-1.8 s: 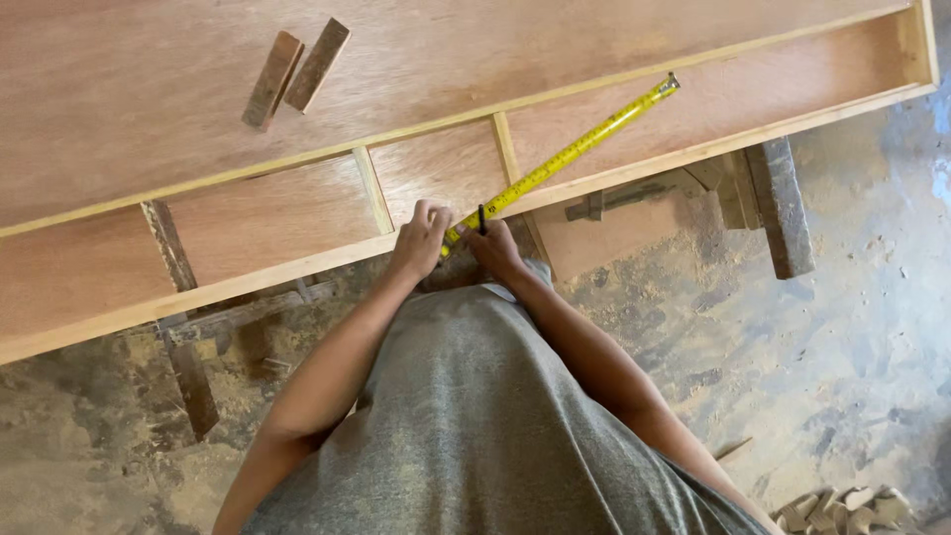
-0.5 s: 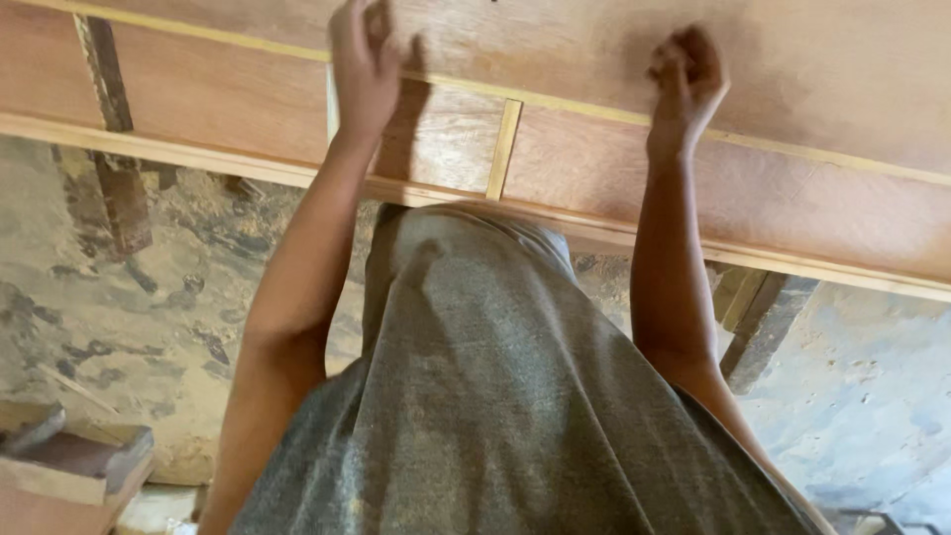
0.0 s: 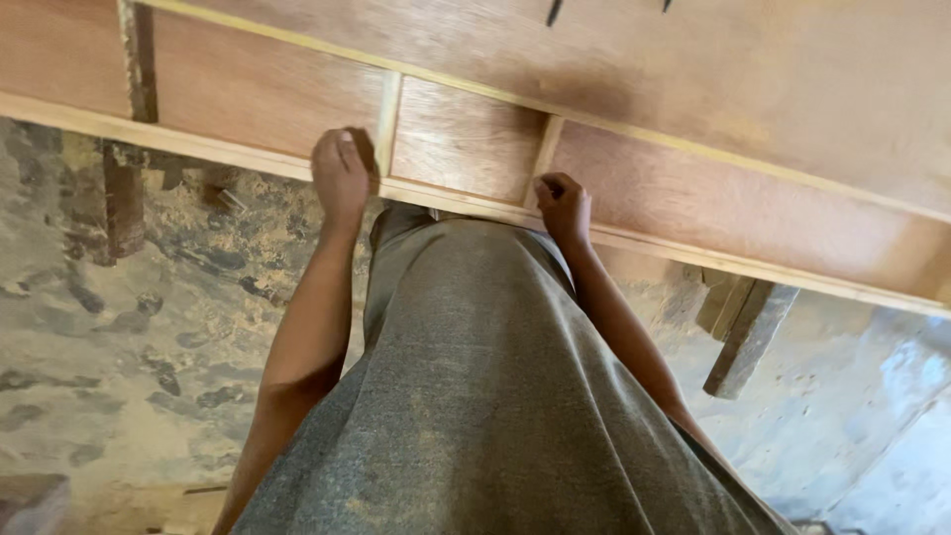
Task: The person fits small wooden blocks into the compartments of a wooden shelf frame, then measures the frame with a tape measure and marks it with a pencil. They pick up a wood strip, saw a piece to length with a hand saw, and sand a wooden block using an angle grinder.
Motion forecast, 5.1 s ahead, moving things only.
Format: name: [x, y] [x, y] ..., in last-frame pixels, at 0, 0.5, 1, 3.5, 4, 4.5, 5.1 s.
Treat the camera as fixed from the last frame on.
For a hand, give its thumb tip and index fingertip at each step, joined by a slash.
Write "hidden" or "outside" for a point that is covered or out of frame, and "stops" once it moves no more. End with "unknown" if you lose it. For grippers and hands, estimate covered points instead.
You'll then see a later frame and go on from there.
left hand: [349, 124]/[345, 117] [342, 269]/[321, 215] [337, 420]/[277, 416] outside unknown
right hand: [536, 176]/[539, 174] [359, 206]/[350, 190] [300, 444]/[281, 439] outside/[465, 527] [466, 521]/[468, 514] outside outside

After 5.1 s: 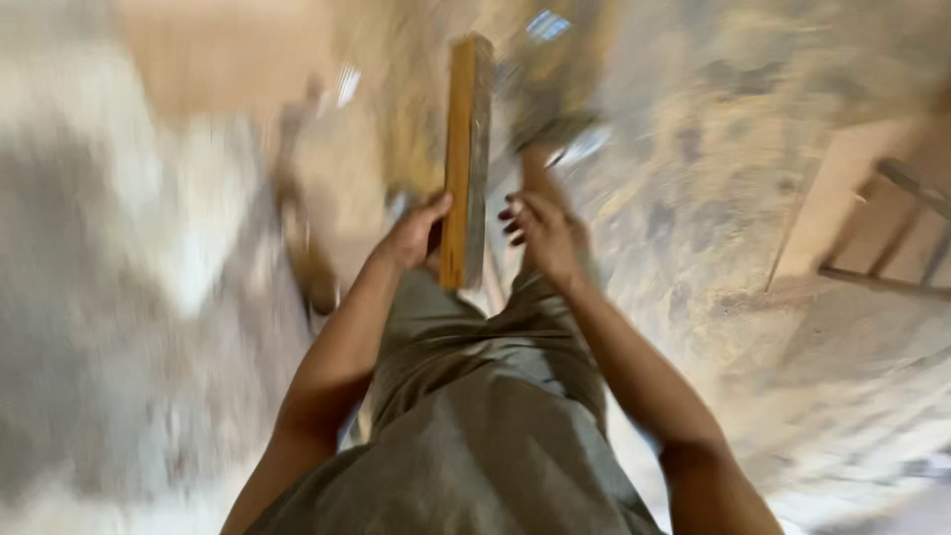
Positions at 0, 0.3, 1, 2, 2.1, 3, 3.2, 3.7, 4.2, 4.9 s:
long yellowish wooden block: [467, 163] [809, 104] outside outside outside outside outside outside outside outside
left hand: [447, 198]/[466, 196] [733, 120]/[743, 129] outside outside outside outside outside outside outside outside
right hand: [519, 209]/[511, 201] [755, 176]/[771, 147] outside outside outside outside outside outside outside outside

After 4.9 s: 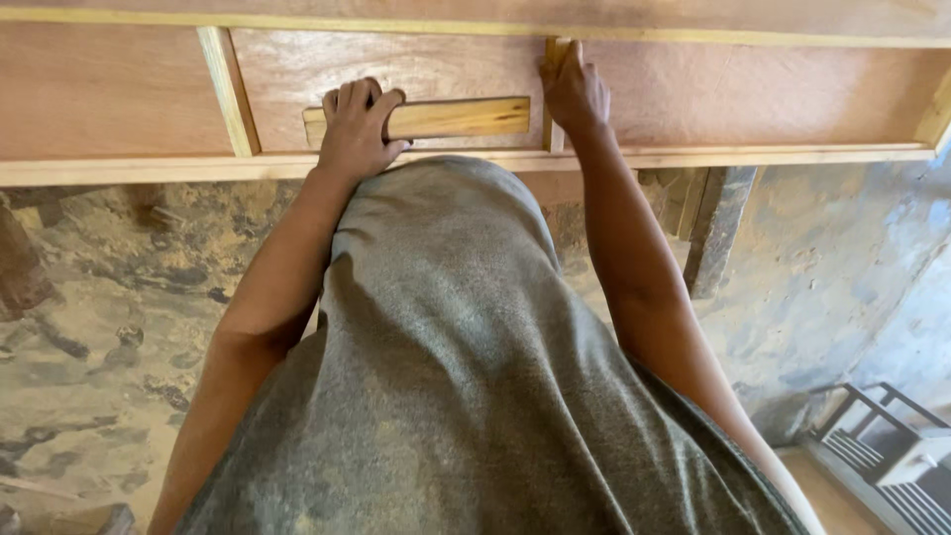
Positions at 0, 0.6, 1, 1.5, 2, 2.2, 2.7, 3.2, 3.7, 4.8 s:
short wooden divider block: [556, 92] [552, 90] [537, 93] [535, 88] [535, 97] [528, 97] [537, 94] [540, 94] [541, 105] [536, 96]
left hand: [407, 148]/[402, 98] [406, 147]/[402, 99] [404, 143]/[399, 97] [397, 144]/[394, 99] [402, 154]/[397, 111] [407, 158]/[400, 112] [412, 159]/[406, 111] [322, 157]/[310, 99] [338, 146]/[335, 101] [346, 152]/[333, 103]
right hand: [540, 61]/[577, 43] [533, 50]/[573, 25] [527, 67]/[539, 60] [521, 60]/[544, 60] [522, 65]/[541, 65] [524, 72]/[541, 67] [530, 70]/[546, 76] [538, 140]/[535, 92] [534, 147]/[536, 105] [538, 142]/[534, 106]

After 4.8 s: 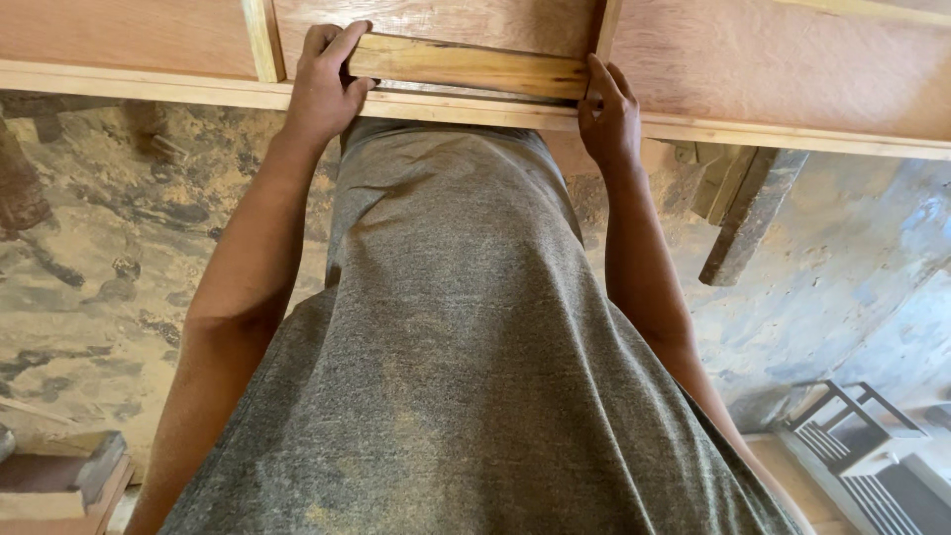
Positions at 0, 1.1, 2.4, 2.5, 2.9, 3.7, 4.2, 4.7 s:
short pale wooden divider block: [263, 33] [263, 33] [242, 30] [241, 27] [277, 28] [316, 40] [321, 31] [325, 39]
left hand: [372, 83]/[364, 19] [379, 88]/[370, 27] [274, 19]/outside [270, 22]/[252, 6] [302, 34]/[291, 13] [337, 32]/[324, 28] [342, 56]/[323, 22] [351, 62]/[331, 28]
right hand: [591, 96]/[593, 51] [597, 102]/[598, 58] [594, 100]/[589, 59] [593, 100]/[589, 59] [595, 103]/[591, 62] [595, 112]/[590, 72] [599, 111]/[593, 75] [601, 107]/[596, 65]

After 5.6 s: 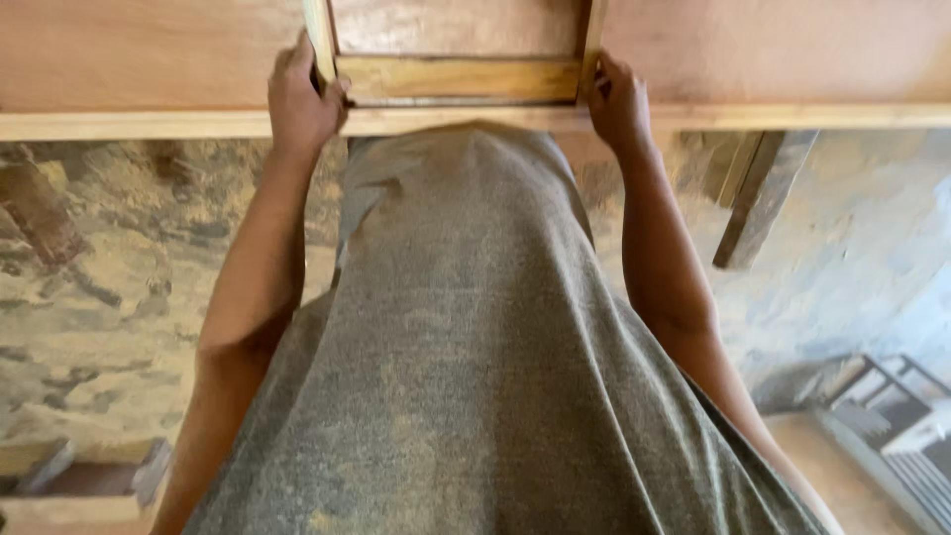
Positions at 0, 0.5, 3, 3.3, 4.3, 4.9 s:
short wooden divider block: [593, 40] [590, 36] [590, 6] stops
short pale wooden divider block: [321, 36] [322, 44] [328, 37] [318, 21] hidden [308, 12]
left hand: [350, 73]/[313, 6] [361, 105]/[344, 45] [345, 1]/outside [317, 1]/outside [400, 212]/[386, 202] [410, 258]/[395, 244]
right hand: [586, 77]/[594, 43] [578, 91]/[575, 53] [573, 84]/[576, 26] [571, 81]/[586, 11] [531, 240]/[559, 210] [499, 291]/[516, 262]

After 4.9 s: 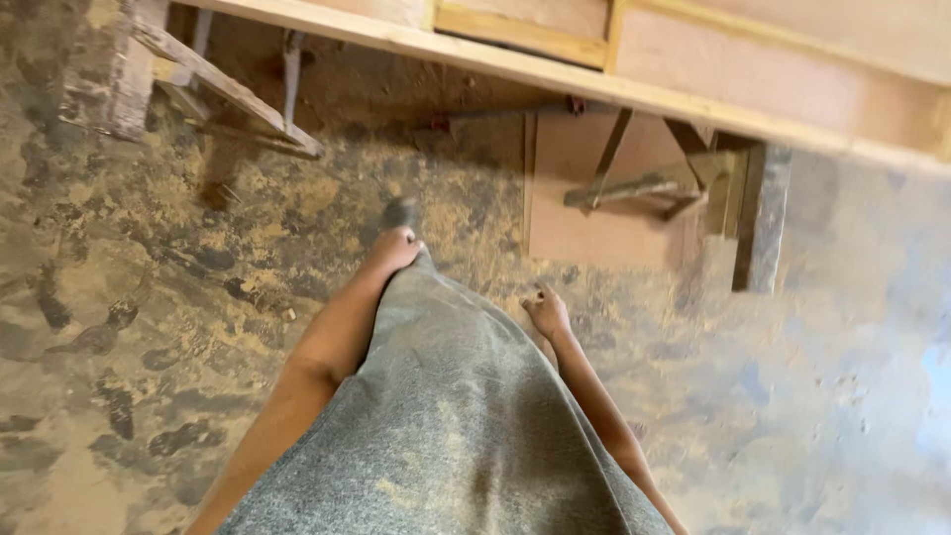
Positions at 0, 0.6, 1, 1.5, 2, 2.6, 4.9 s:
left hand: [430, 245]/[417, 237] [221, 224]/[225, 237] [76, 187]/[87, 188] outside outside outside outside
right hand: [515, 289]/[533, 269] [355, 185]/[365, 181] [55, 40]/[39, 17] outside outside outside outside

